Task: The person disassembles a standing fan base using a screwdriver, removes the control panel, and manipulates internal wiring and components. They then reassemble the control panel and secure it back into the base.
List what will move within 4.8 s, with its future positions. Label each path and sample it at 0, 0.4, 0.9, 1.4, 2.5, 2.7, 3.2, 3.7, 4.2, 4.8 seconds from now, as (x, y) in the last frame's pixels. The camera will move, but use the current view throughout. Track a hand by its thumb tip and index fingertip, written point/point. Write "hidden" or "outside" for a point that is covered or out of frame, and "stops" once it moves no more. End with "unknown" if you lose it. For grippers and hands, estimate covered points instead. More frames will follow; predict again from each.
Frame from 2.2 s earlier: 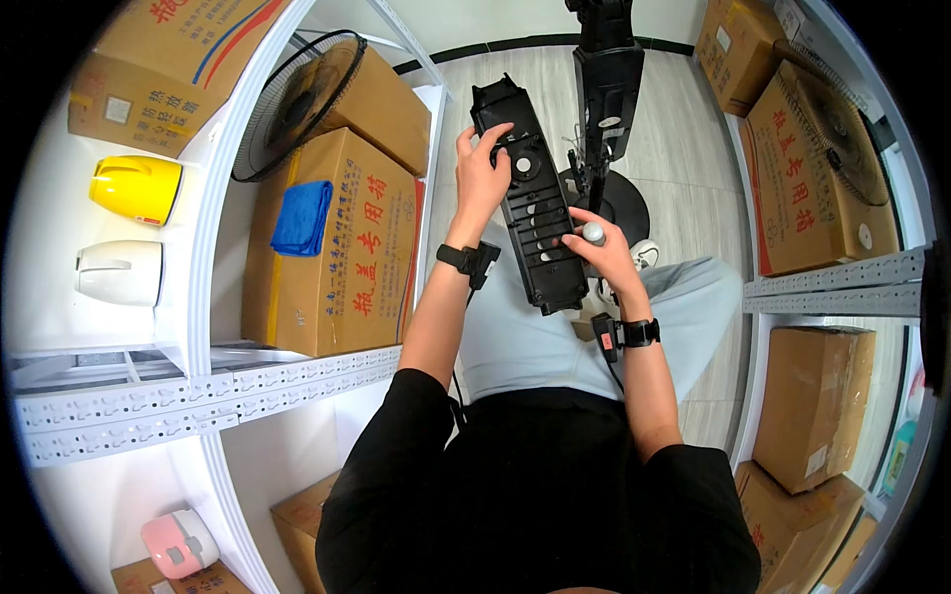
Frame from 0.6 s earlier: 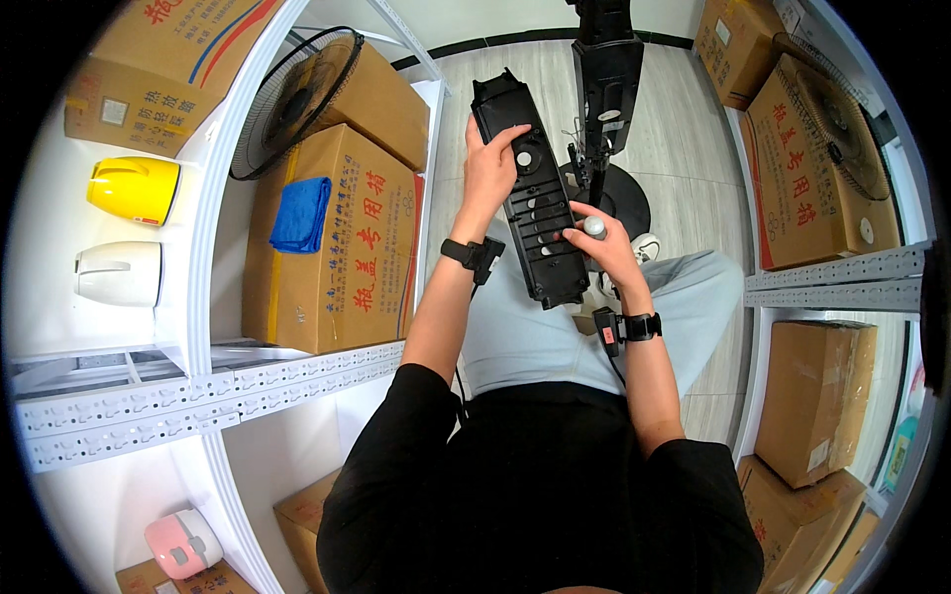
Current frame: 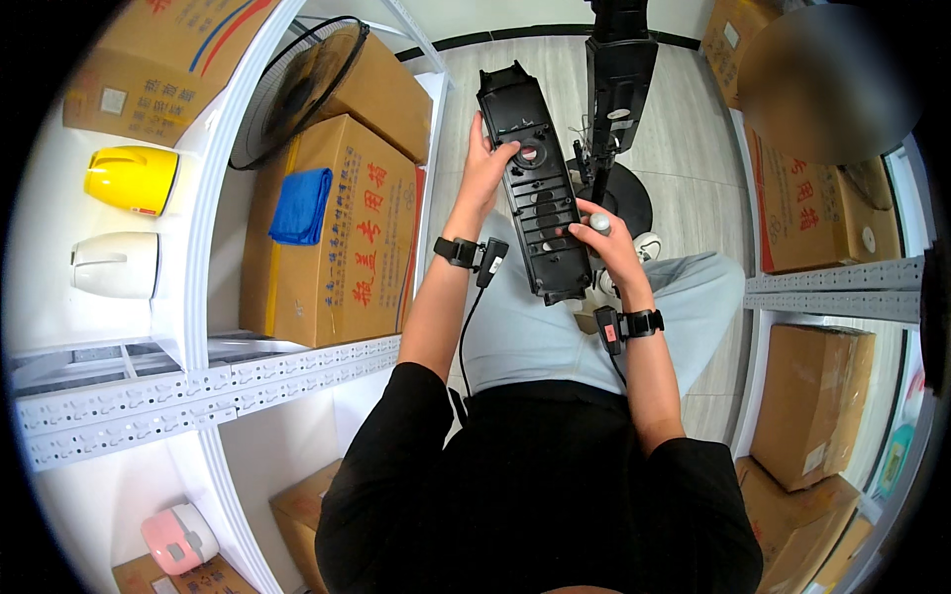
black plastic control panel cover: (533, 184) (513, 167) (389, 207) (307, 202) stops
gray-handled screwdriver: (599, 224) (576, 198) (557, 203) (590, 201) (637, 210) (656, 214) (656, 228) (645, 221) (636, 212) (650, 222)
white round timer with wires: hidden hidden hidden hidden hidden hidden (583, 181) (574, 195) (526, 181) (520, 182)
left hand: (516, 143)/(489, 113) (500, 172)/(496, 156) (374, 215)/(377, 204) (298, 209)/(301, 213) (452, 154)/(439, 137) (541, 175)/(533, 161) (568, 195)/(556, 168) (568, 186)/(567, 189) (529, 166)/(534, 171) (522, 170)/(526, 168)
right hand: (572, 227)/(570, 204) (546, 202)/(544, 182) (529, 206)/(527, 195) (568, 196)/(566, 197) (655, 190)/(642, 197) (678, 201)/(665, 201) (675, 223)/(665, 220) (661, 212)/(653, 213) (670, 209)/(657, 206) (684, 220)/(671, 217)

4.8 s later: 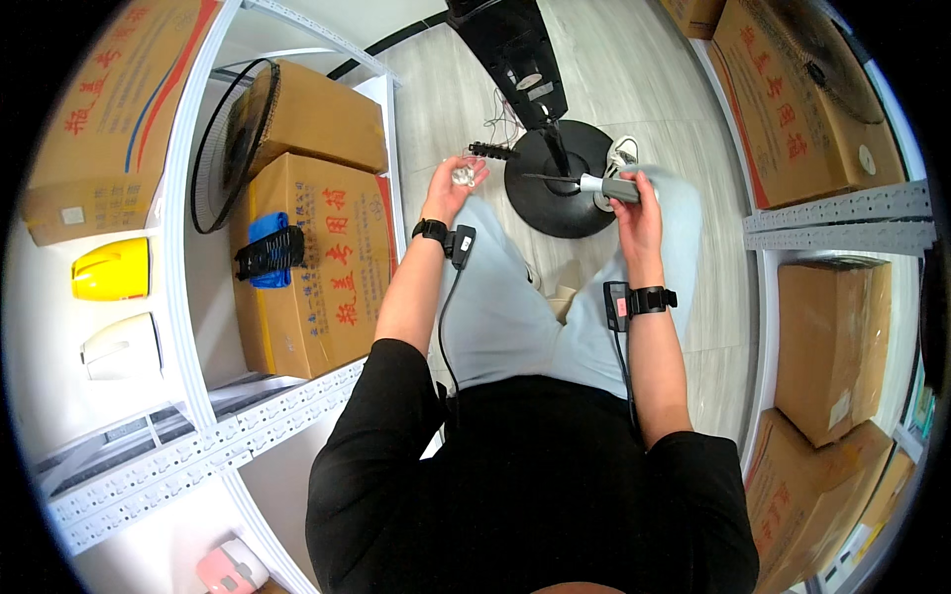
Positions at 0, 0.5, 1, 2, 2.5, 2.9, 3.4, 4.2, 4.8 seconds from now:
gray-handled screwdriver: (605, 186) (564, 161) (528, 163) (540, 180) (533, 186) (520, 183) (545, 188) (552, 196) (549, 187)
white round timer with wires: (464, 175) (470, 175) (469, 179) (457, 167) (461, 151) (454, 135) (458, 131) (457, 135) (467, 135)
black switch block with gray buttons: (492, 150) (496, 144) (474, 137) (474, 165) (469, 168) (472, 167) (474, 153) (476, 146) (485, 150)
left hand: (463, 161)/(470, 157) (469, 165)/(477, 147) (469, 167)/(479, 151) (448, 161)/(459, 152) (442, 152)/(465, 141) (429, 134)/(472, 140) (438, 135)/(480, 131) (489, 145)/(467, 127) (503, 146)/(473, 130)
right hand: (643, 176)/(627, 175) (547, 163)/(555, 151) (512, 166)/(524, 154) (525, 187)/(532, 177) (513, 194)/(523, 184) (501, 190)/(513, 179) (523, 180)/(516, 175) (526, 174)/(524, 176) (519, 190)/(530, 183)

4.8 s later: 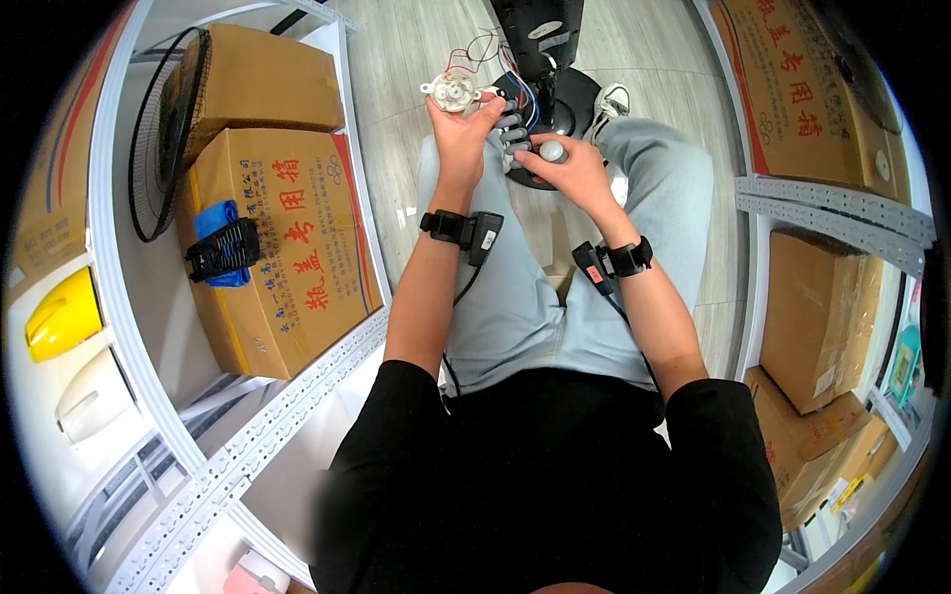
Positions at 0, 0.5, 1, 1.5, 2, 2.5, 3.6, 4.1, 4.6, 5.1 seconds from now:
white round timer with wires: (453, 91) (458, 92) (462, 90) (468, 90) (467, 92) (473, 92) (462, 89) (463, 89) (461, 91) (456, 83)
left hand: (499, 104)/(458, 83) (499, 106)/(465, 83) (504, 110)/(468, 82) (512, 113)/(474, 82) (511, 116)/(475, 85) (515, 120)/(477, 85) (506, 111)/(471, 82) (502, 111)/(471, 81) (492, 102)/(470, 82) (488, 92)/(463, 81)
right hand: (519, 158)/(528, 147) (523, 158)/(526, 144) (520, 158)/(526, 140) (522, 150)/(532, 143) (522, 153)/(529, 139) (528, 140)/(536, 144) (522, 158)/(528, 135) stops

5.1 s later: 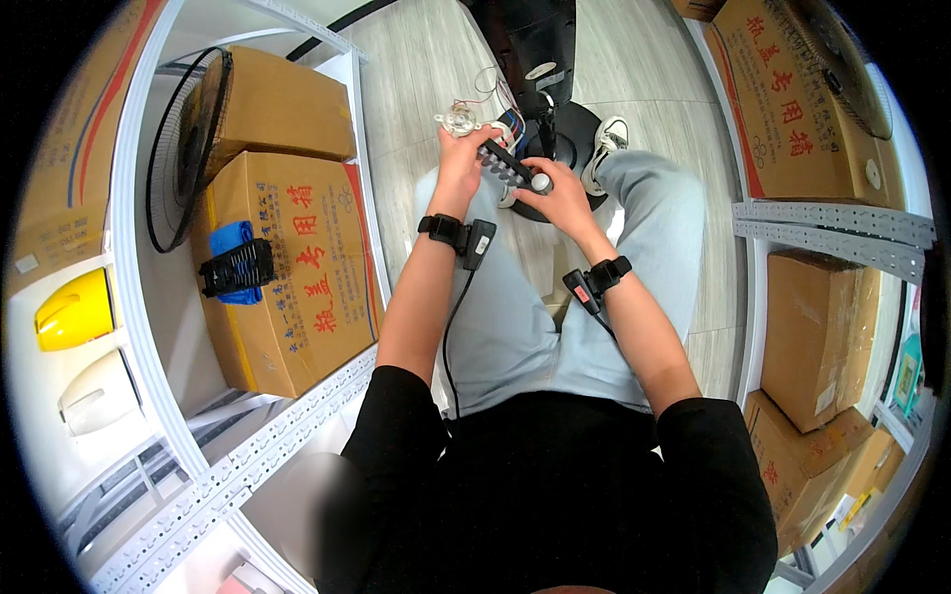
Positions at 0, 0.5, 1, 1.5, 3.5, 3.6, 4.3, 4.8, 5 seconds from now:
black plastic control panel cover: (238, 269) (238, 269) (238, 269) (238, 269) (355, 193) (359, 184) (414, 153) (404, 160) (400, 162)
gray-handled screwdriver: (541, 184) (566, 179) (575, 178) (575, 179) (478, 187) (483, 182) (556, 158) (547, 146) (545, 160)
white round timer with wires: (459, 120) (473, 95) (465, 109) hidden hidden hidden (505, 130) hidden hidden
black switch block with gray buttons: (505, 165) (511, 126) (508, 121) (510, 125) (510, 125) (510, 125) (519, 131) (518, 136) (498, 152)
left hand: (489, 129)/(466, 118) (491, 102)/(489, 90) (481, 105)/(484, 106) (474, 106)/(475, 111) (415, 224)/(428, 204) (422, 219)/(433, 201) (420, 147)/(421, 141) (418, 153)/(417, 146) (415, 154)/(413, 148)
right hand: (518, 193)/(527, 164) (544, 180)/(550, 172) (553, 178)/(557, 172) (555, 178)/(559, 173) (445, 208)/(448, 182) (454, 204)/(455, 177) (530, 158)/(551, 145) (529, 152)/(542, 140) (518, 165)/(523, 154)

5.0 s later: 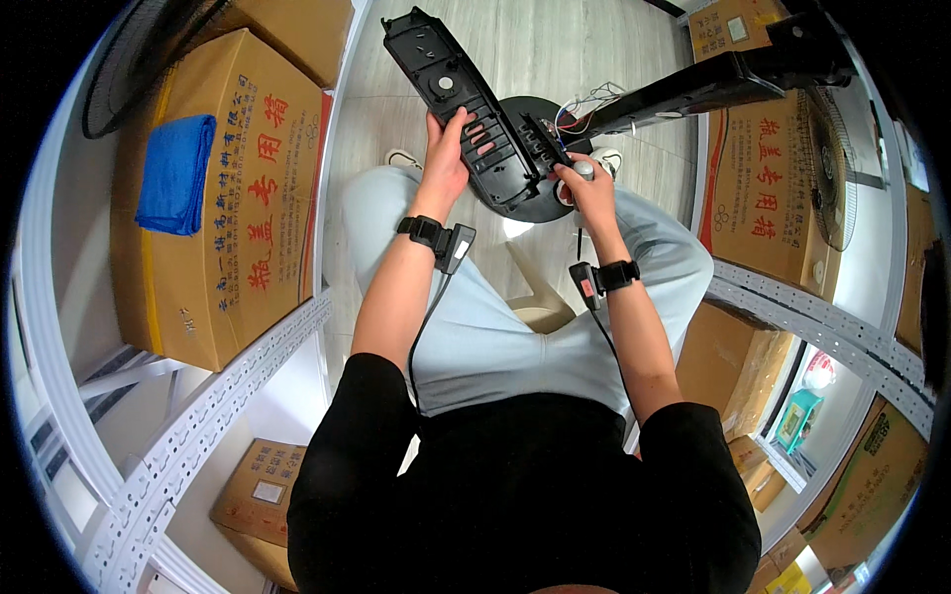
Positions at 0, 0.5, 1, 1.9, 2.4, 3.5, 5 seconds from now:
black plastic control panel cover: (464, 113) (481, 108) (487, 110) (489, 120) (492, 124) (490, 121) (504, 127)
gray-handled screwdriver: (582, 172) (546, 175) (543, 178) (578, 189) (630, 127) (597, 144) (602, 163)
black switch block with gray buttons: (542, 146) (512, 147) (514, 148) (506, 156) stops
left hand: (462, 110)/(453, 102) (490, 114)/(475, 99) (511, 124)/(487, 100) (504, 132)/(485, 108) (506, 137)/(492, 110) (506, 132)/(446, 80) (491, 114)/(500, 117)
right hand: (558, 166)/(560, 157) (521, 172)/(532, 162) (522, 175)/(536, 161) (549, 186)/(557, 177) (639, 147)/(648, 124) (629, 154)/(621, 138) (646, 167)/(629, 157)

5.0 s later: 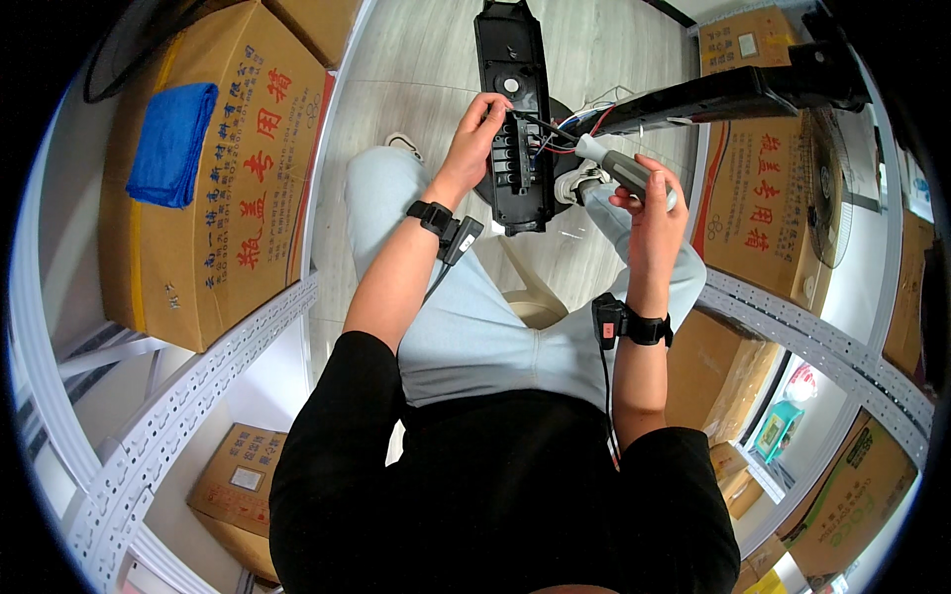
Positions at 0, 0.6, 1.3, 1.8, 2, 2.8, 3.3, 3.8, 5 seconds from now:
gray-handled screwdriver: (611, 162) (603, 164) (584, 170) (602, 152) (600, 149) (597, 146) (595, 132) (591, 126) (589, 119)
left hand: (501, 105)/(509, 108) (502, 105)/(508, 108) (496, 101)/(504, 91) (527, 132)/(497, 69) (527, 132)/(498, 69) (529, 134)/(502, 67) (525, 130)/(506, 88) (527, 129)/(514, 100) (523, 126)/(508, 98)
right hand: (654, 170)/(637, 158) (634, 176)/(625, 161) (592, 196)/(601, 174) (612, 158)/(621, 145) (606, 154)/(617, 142) (603, 147)/(614, 135) (606, 141)/(623, 117) (589, 126)/(623, 94) (598, 123)/(624, 98)

